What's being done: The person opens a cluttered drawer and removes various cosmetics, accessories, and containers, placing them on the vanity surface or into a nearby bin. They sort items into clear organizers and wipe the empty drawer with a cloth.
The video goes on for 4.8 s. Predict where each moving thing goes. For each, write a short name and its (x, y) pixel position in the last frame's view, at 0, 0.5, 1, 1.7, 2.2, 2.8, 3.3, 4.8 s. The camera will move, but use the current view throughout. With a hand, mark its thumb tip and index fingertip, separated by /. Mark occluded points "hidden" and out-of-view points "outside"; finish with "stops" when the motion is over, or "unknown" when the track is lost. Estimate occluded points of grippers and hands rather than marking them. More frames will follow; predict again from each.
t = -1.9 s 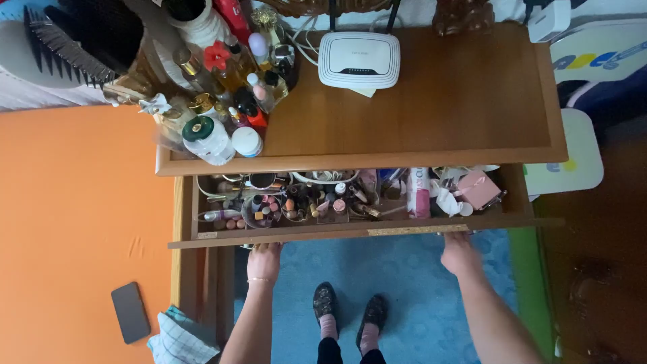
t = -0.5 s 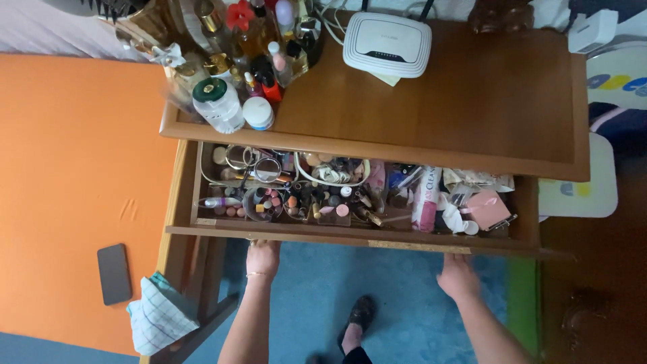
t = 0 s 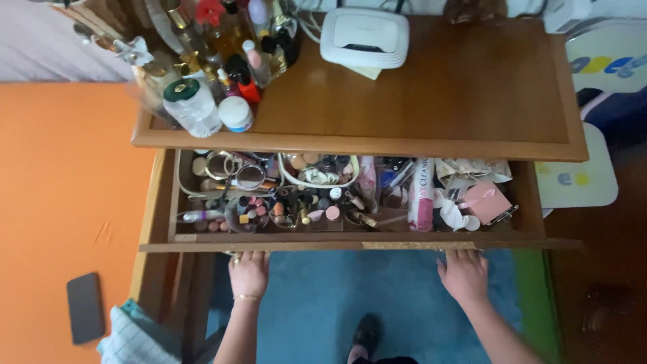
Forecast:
wooden drawer: (349, 207) (353, 217) (351, 220) (353, 217) (352, 212) (359, 206) (396, 215) (396, 215)
left hand: (268, 254)/(261, 254) (274, 244)/(256, 250) (271, 243)/(254, 251) (268, 246)/(258, 246) (269, 246)/(265, 244) (265, 244)/(265, 236) (346, 259)/(348, 258) (431, 185)/(428, 186)
right hand: (440, 261)/(451, 249) (432, 246)/(445, 250) (433, 245)/(445, 247) (437, 248)/(444, 247) (440, 251)/(445, 246) (439, 243)/(444, 242) unknown

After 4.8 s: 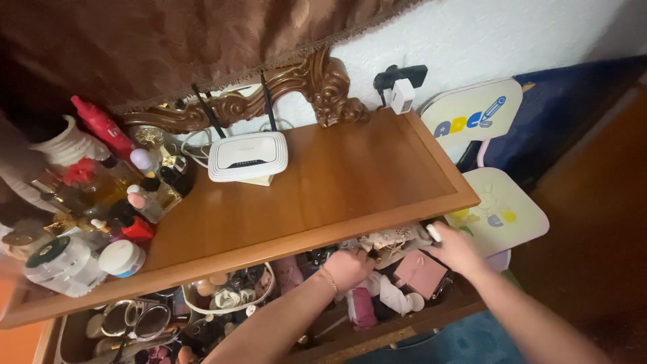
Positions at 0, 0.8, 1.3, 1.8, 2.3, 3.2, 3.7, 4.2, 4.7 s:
patterned paper gift bag: (394, 244) (401, 256) (410, 267) (480, 250) (563, 213) (497, 224) (494, 225) (487, 225) (493, 219)
small white tube: (434, 233) (433, 230) (446, 227) (522, 209) (570, 190) (514, 192) (495, 212) (496, 222) hidden
left hand: (367, 267)/(364, 268) (365, 276)/(368, 277) (367, 267)/(358, 272) (428, 237)/(417, 238) (503, 221)/(499, 219) (448, 231)/(446, 234) (456, 237)/(455, 234) (467, 282)/(475, 276) (373, 293)/(373, 286)
right hand: (422, 253)/(430, 240) (440, 234)/(444, 232) (452, 235)/(458, 238) (528, 221)/(539, 222) (579, 199)/(576, 198) (505, 196)/(506, 201) (486, 215)/(491, 213) (492, 229)/(487, 209) (482, 232)/(471, 231)

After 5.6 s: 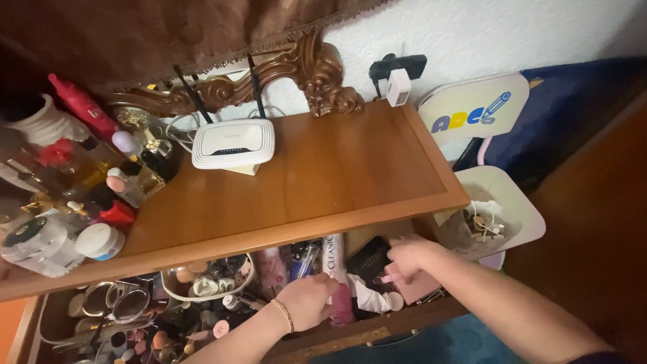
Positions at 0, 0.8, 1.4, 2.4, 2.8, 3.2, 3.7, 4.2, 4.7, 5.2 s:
pink gift box with ribbon: (414, 283) (418, 268) (399, 205) (382, 177) stops
crumpled white cotton pads: (370, 298) (370, 298) (362, 279) (342, 268) (293, 268) (180, 197) (171, 206) (162, 207) stops
pink and white Cleanic cotton pad pack: (337, 276) (337, 276) (337, 276) (337, 276) (337, 276) (337, 276) (337, 276) (336, 267) (341, 276) (361, 264)
left hand: (330, 307)/(330, 295) (354, 293)/(355, 295) (351, 281)/(353, 274) (332, 274)/(339, 274) (283, 273)/(279, 269) (189, 207)/(180, 206) (175, 215)/(159, 211) (229, 230)/(211, 216) (253, 250)/(242, 236) (262, 269)/(257, 266)
right hand: (407, 284)/(394, 261) (418, 268)/(400, 248) (402, 205)/(393, 188) (396, 155)/(398, 151) (347, 254)/(352, 263) (345, 257)/(351, 260) (355, 261)/(353, 262) (337, 297)/(329, 298) (339, 286)/(341, 290) (368, 283)/(345, 251)

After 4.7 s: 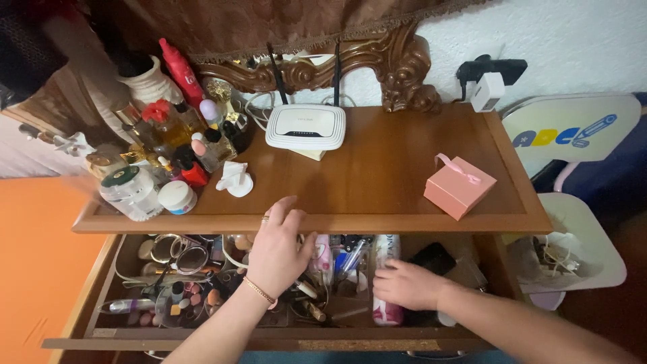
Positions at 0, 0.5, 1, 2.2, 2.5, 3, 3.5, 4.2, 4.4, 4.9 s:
pink and white Cleanic cotton pad pack: (387, 278) (426, 273) (404, 170) (381, 158) stops
round black compact: (415, 309) (415, 309) (415, 309) (421, 312) (418, 309) (376, 277) (242, 195) hidden hidden hidden
earring card: (482, 312) (482, 312) (482, 312) hidden hidden (459, 296) (350, 256) (319, 240) (306, 212) (279, 194)
left hand: (311, 234)/(303, 219) (315, 254)/(310, 250) (347, 290)/(349, 282) (410, 315)/(410, 306) (405, 312)/(406, 301) (359, 283)/(360, 268) (231, 203)/(234, 194) (246, 172)/(244, 166) (251, 180)/(248, 166) (246, 184)/(241, 169)
right hand: (383, 288)/(384, 292) (427, 292)/(409, 254) (401, 197)/(394, 153) (476, 310)/(471, 312) (477, 311)/(474, 317) (463, 304)/(474, 302) (354, 257)/(358, 254) (324, 243)/(318, 236) (310, 210)/(311, 198) (284, 188)/(290, 183)

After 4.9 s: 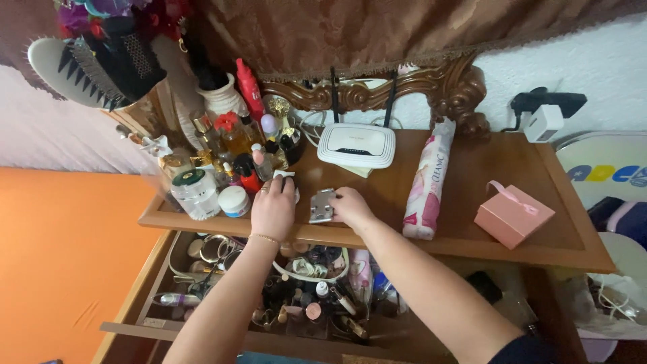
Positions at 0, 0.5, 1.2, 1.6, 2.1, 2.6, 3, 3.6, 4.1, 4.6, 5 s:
earring card: (322, 206) (343, 205) (318, 206) stops
small white-lidded jar: (494, 349) (494, 349) (494, 349) (499, 346) hidden hidden hidden (618, 251) hidden hidden hidden
small clear plastic case: (513, 303) (513, 303) (513, 303) (513, 303) (513, 303) (504, 301) (496, 299) (560, 224) outside (617, 287) (597, 279)
small black cosmetic tube: (535, 331) (535, 331) (535, 331) (535, 331) (535, 331) (533, 332) (531, 332) (592, 258) outside outside outside
green hair tie: hidden hidden hidden hidden hidden hidden hidden (479, 293) (474, 299) (476, 318) hidden
left hand: (292, 194)/(289, 179) (338, 213)/(336, 200) (443, 317)/(444, 318) (450, 324)/(451, 327) (457, 358)/(461, 357) (451, 353)/(445, 348) (447, 346)/(451, 347) (473, 277)/(486, 278) (495, 276)/(506, 281) (495, 293)/(504, 300) (483, 309)/(486, 312)
right hand: (327, 200)/(331, 196) (341, 208)/(341, 197) (505, 354)/(482, 348) (502, 352)/(486, 353) (530, 316)/(530, 316) (502, 305)/(496, 304) (516, 312)/(513, 301) (571, 228)/(573, 222) outside (603, 292)/(598, 300) (613, 267)/(613, 267)

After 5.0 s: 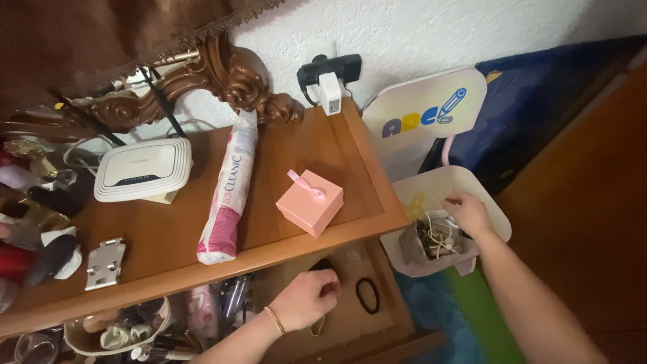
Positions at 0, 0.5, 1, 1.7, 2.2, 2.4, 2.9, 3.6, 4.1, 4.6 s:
black case with key ring: (322, 268) (321, 281) (322, 278) (374, 286) (460, 288) (479, 291) (498, 301) (531, 257) (515, 256) (483, 230)
left hand: (328, 297)/(332, 298) (324, 315)/(303, 276) (320, 316)/(301, 276) (367, 328)/(342, 285) (466, 326)/(429, 277) (487, 329)/(449, 281) (500, 332)/(472, 286) (366, 322)/(361, 296) (354, 319)/(355, 295) (357, 322)/(363, 296)
right hand: (443, 203)/(446, 202) (433, 211)/(435, 208) (412, 222)/(402, 211) (365, 312)/(381, 247) (445, 323)/(464, 259) (469, 321)/(481, 264) (485, 311)/(486, 282) (539, 272)/(560, 265) (522, 268)/(540, 266) (488, 241)/(504, 239)

